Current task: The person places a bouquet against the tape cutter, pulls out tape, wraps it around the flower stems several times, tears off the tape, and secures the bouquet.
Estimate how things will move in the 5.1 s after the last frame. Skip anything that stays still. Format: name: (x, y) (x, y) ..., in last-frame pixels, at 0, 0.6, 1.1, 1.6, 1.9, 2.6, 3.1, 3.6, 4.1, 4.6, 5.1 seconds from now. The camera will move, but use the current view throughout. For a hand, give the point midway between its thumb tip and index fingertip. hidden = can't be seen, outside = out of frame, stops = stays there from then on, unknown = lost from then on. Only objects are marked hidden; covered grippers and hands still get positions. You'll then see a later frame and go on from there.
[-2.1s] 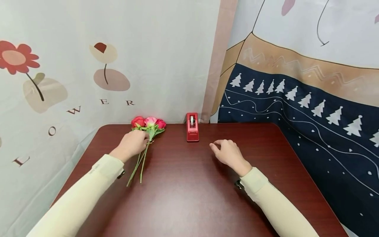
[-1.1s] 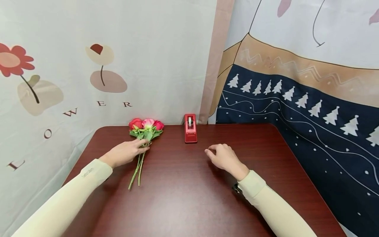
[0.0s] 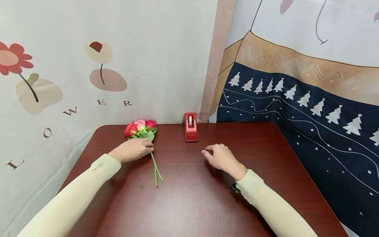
bouquet of red and pink roses: (144, 138) (138, 142) (156, 142) (167, 146) stops
left hand: (145, 152) (150, 152) (170, 148) (183, 148) (182, 148) (181, 141) (182, 134) (183, 134) (181, 136) stops
right hand: (198, 152) (199, 151) (201, 144) (201, 142) (201, 144) (197, 141) (189, 130) stops

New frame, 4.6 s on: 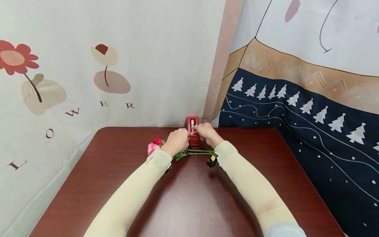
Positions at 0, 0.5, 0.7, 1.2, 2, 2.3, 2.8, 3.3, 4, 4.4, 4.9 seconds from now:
strip of clear tape: hidden (193, 131) (194, 132) (194, 138) (194, 144) stops
left hand: (183, 141) (183, 140) (183, 140) (183, 140) (183, 139) (182, 142) (182, 154) (179, 154) (181, 152) (180, 154) (182, 151)
right hand: (190, 131) (190, 133) (189, 136) (190, 147) (191, 156) (191, 156) (190, 156) stops

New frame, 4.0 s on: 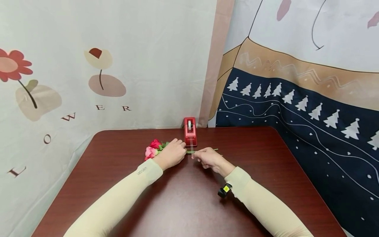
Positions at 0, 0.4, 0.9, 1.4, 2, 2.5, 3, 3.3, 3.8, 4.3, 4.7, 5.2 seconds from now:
right hand: (187, 158) (187, 159) (187, 160) (188, 160) (187, 158) (185, 157) (183, 156) (184, 153) (187, 152) (184, 156) (190, 144) (188, 151)

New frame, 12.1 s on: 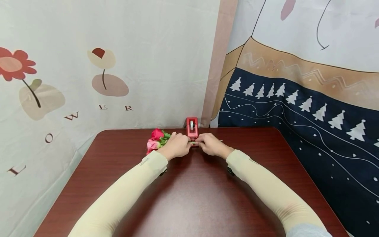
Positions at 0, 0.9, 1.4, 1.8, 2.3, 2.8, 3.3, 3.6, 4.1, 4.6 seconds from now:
bouquet of red and pink roses: (166, 142) (166, 142) (167, 143) (166, 145) (167, 148) (167, 155) (168, 161) (168, 163) (167, 161) (166, 159)
left hand: (184, 147) (183, 148) (183, 148) (183, 149) (186, 152) (187, 156) (189, 155) (189, 153) (187, 156) (186, 160)
right hand: (190, 144) (190, 145) (190, 145) (191, 146) (192, 151) (193, 155) (194, 157) stops

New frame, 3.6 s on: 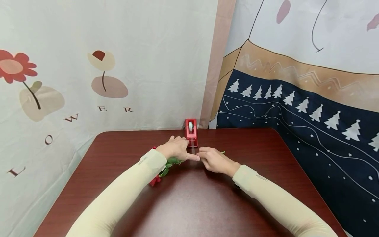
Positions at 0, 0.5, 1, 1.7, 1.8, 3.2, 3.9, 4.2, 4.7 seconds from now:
bouquet of red and pink roses: (167, 163) (166, 162) (166, 160) (164, 150) (164, 150) (162, 150) (164, 154) (165, 154) (164, 151)
right hand: (193, 160) (191, 159) (191, 159) (190, 158) (190, 158) (190, 156) (190, 154) (190, 153) (191, 150)

